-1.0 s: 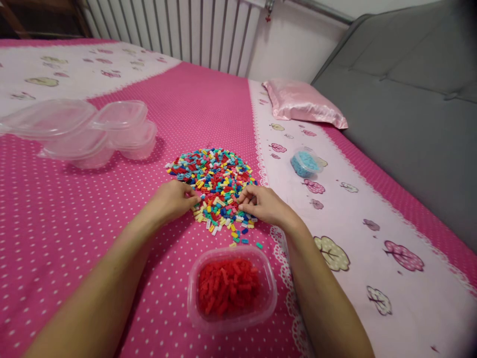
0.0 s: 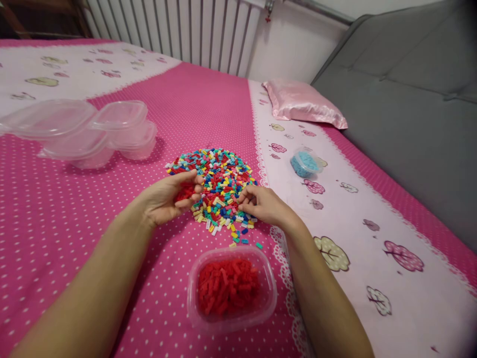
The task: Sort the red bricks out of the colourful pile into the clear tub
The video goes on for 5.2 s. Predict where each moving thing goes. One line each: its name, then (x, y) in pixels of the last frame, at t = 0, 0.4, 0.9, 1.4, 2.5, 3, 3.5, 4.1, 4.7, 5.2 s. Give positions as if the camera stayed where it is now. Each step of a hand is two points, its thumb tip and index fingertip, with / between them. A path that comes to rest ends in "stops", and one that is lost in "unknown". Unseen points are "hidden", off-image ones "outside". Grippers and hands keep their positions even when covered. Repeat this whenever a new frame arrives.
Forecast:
handful of red bricks: (185, 193) hidden hidden hidden (212, 211) hidden hidden hidden hidden hidden
left hand: (196, 177)/(200, 181) (216, 193)/(211, 193) (202, 204)/(210, 200) (204, 203)/(207, 203) (223, 198)/(232, 208) (273, 266)/(266, 294) unknown

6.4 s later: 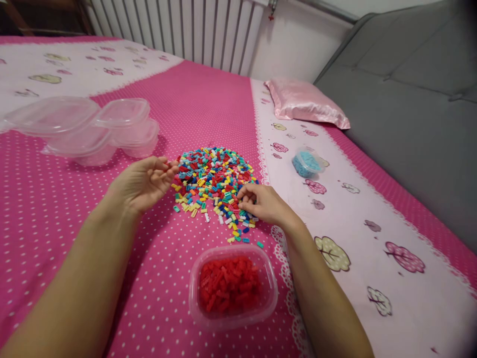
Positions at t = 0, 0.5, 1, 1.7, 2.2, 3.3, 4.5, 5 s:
left hand: (170, 169)/(165, 164) (183, 192)/(181, 190) (190, 190)/(184, 192) (184, 169)/(192, 175) (196, 193)/(197, 192) (194, 183)/(189, 183) (223, 218)/(217, 220) (224, 209)/(233, 209)
right hand: (242, 205)/(238, 203) (241, 205)/(238, 203) (241, 206)/(238, 203) (241, 206)/(238, 203) (241, 206)/(238, 204) (240, 206)/(237, 204) (238, 218)/(237, 203) (240, 211)/(236, 204)

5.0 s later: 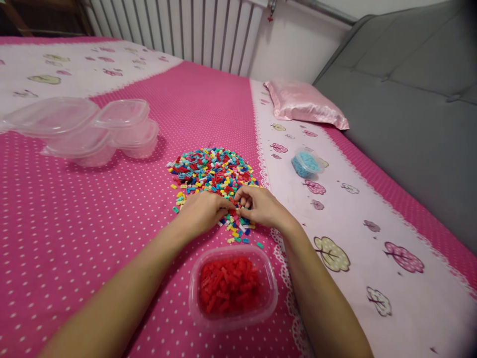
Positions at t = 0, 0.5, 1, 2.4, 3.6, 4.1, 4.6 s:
left hand: (224, 210)/(233, 210) (226, 212)/(232, 212) (226, 214)/(232, 212) (209, 178)/(219, 188) (212, 212)/(218, 212) stops

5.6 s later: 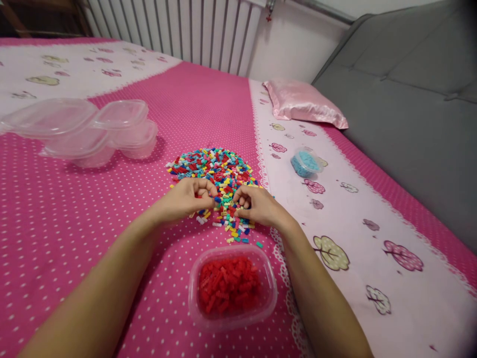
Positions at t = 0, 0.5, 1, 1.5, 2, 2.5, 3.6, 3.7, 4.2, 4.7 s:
handful of red bricks: hidden (190, 199) (193, 188) (198, 200) (203, 206) (203, 201) (203, 198) (204, 198) (211, 209) (191, 195)
left hand: (215, 207)/(215, 200) (210, 194)/(207, 188) (200, 180)/(201, 179) (210, 180)/(218, 190) (214, 188)/(225, 197) (210, 183)/(218, 192) (215, 185)/(222, 195) (215, 185)/(221, 195) (222, 187)/(229, 202) (198, 174)/(205, 185)
right hand: (236, 214)/(235, 205) (236, 214)/(235, 205) (236, 213)/(234, 207) (236, 210)/(232, 208) (229, 200)/(227, 197) (231, 198)/(228, 192) (233, 213)/(229, 213) (232, 211)/(229, 211) (225, 199)/(222, 195) (227, 204)/(221, 202)

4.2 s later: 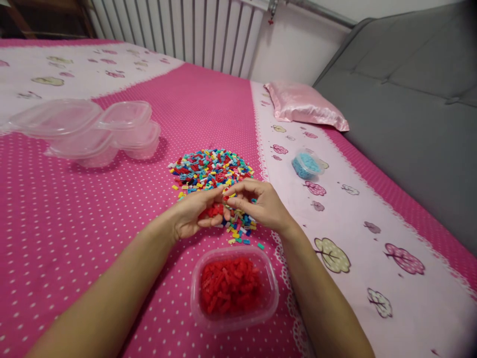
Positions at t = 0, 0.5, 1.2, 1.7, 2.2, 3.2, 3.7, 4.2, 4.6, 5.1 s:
handful of red bricks: (213, 210) (194, 195) (199, 198) (211, 205) (197, 193) hidden hidden hidden hidden hidden
left hand: (224, 188)/(232, 203) (201, 174)/(207, 186) (204, 177)/(215, 189) (216, 184)/(227, 196) (205, 177)/(208, 188) (140, 253)/(130, 290) (143, 245)/(148, 231) unknown
right hand: (228, 200)/(224, 196) (229, 205)/(223, 203) (226, 205)/(223, 204) (227, 195)/(225, 192) (263, 172)/(262, 170) (295, 266)/(304, 246) (297, 269)/(302, 249) (300, 268)/(302, 250) stops

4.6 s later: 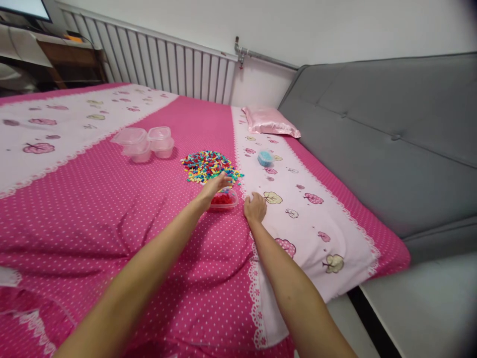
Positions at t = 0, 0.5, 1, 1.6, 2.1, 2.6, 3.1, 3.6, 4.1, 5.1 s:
clear plastic tub of red bricks: (222, 200) (222, 200) (222, 200) (219, 200) (215, 200) (212, 205) (199, 200) (197, 195) (205, 196) (204, 198)
left hand: (226, 172)/(231, 183) (226, 200)/(226, 195) (227, 201)/(223, 194) (213, 208)/(208, 188) (209, 209)/(202, 191) (203, 213)/(201, 195) (188, 206)/(190, 188) (193, 203)/(190, 178) (203, 199)/(201, 179) (202, 205)/(199, 182)
right hand: (250, 197)/(252, 192) (250, 197)/(252, 192) (249, 197)/(252, 193) (248, 197)/(251, 193) (247, 197)/(250, 194) (247, 196)/(250, 194) (242, 183)/(247, 180) (223, 171)/(218, 170) (224, 182)/(216, 186) (222, 182)/(214, 188)

